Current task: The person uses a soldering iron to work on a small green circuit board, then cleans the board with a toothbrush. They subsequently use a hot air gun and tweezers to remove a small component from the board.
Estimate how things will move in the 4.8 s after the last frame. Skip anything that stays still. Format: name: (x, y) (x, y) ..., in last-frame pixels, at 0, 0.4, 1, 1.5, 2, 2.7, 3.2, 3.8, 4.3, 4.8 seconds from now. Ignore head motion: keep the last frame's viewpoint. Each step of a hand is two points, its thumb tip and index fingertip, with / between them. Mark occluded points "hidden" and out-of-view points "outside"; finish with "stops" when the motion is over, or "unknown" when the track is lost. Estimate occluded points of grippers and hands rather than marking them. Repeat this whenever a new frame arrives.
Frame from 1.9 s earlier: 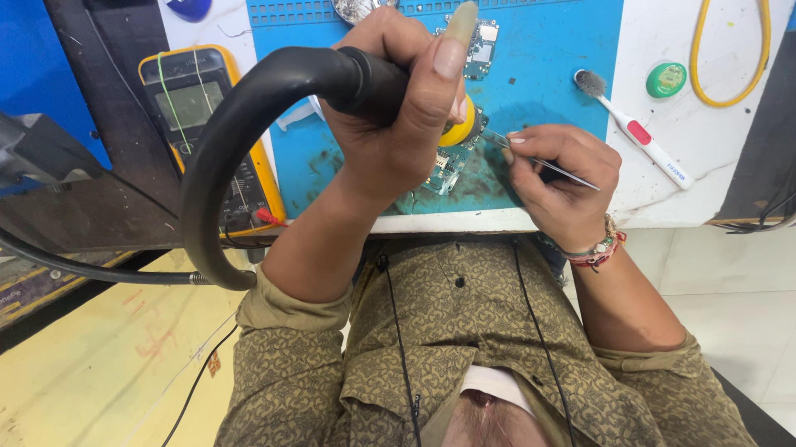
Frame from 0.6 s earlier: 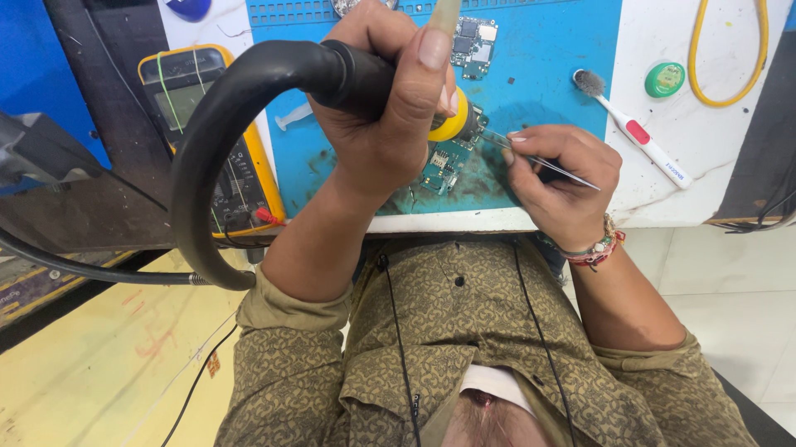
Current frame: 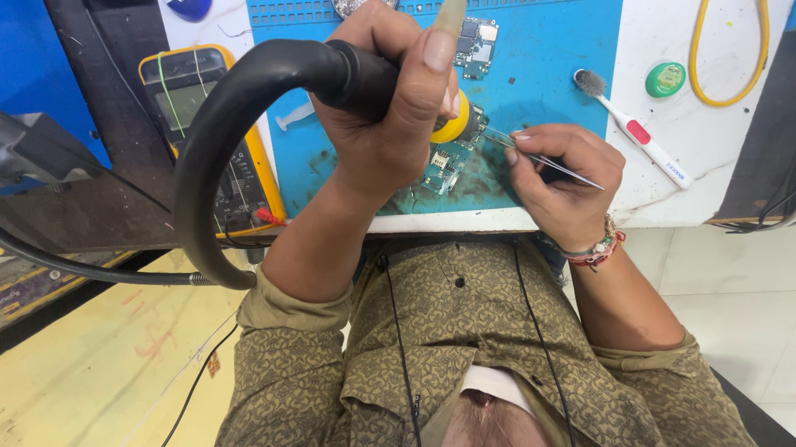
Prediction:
left hand: (443, 44)/(424, 74) (447, 45)/(426, 76) (443, 52)/(431, 79) (450, 54)/(440, 83) (443, 48)/(430, 74) (447, 49)/(433, 74) (456, 54)/(439, 83) (453, 48)/(436, 79) (448, 46)/(431, 76) (459, 53)/(440, 84)

